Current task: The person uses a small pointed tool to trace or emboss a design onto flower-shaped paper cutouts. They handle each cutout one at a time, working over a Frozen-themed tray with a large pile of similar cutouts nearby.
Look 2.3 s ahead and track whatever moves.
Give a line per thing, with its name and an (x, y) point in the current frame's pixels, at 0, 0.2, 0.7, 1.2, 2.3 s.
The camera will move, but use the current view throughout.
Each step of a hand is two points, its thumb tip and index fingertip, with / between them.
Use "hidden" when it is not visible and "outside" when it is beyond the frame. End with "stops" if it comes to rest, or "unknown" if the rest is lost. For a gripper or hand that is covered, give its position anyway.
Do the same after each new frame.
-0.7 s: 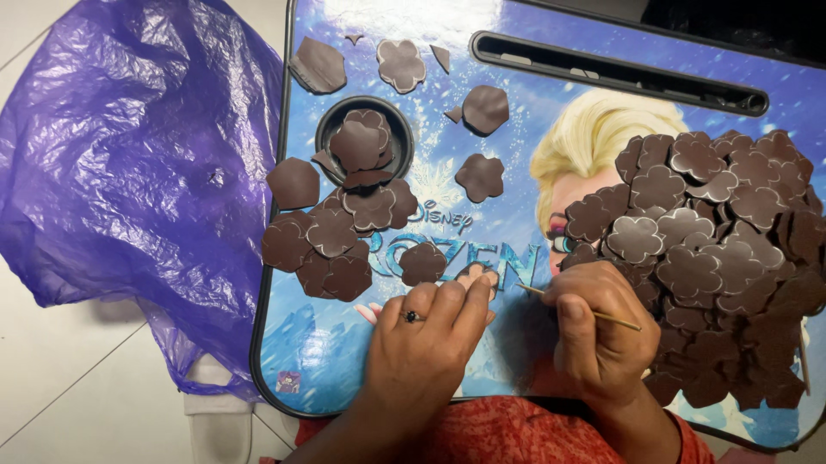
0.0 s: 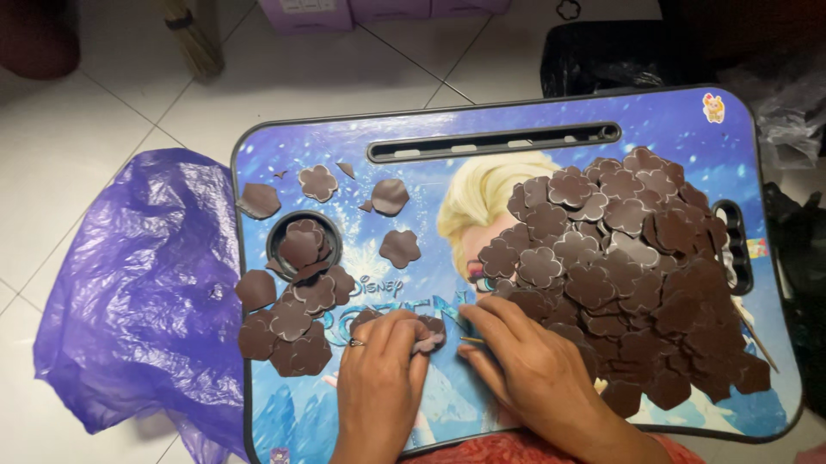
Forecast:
thin pointed stick tool: (475, 340) (467, 339) (452, 333) hidden (475, 349)
flower cutout with pale underside: (426, 342) (432, 345) (326, 333) (418, 359) hidden
dark brown flower cutout: (434, 327) (438, 329) (436, 343) (597, 262) hidden
left hand: (425, 351)/(418, 332) (430, 349)/(426, 336) (346, 335)/(324, 305) (431, 365)/(415, 360) (387, 330)/(378, 333)
right hand: (463, 356)/(466, 311) (462, 354)/(463, 311) (455, 355)/(451, 325) (588, 311)/(607, 280) (473, 362)/(467, 338)

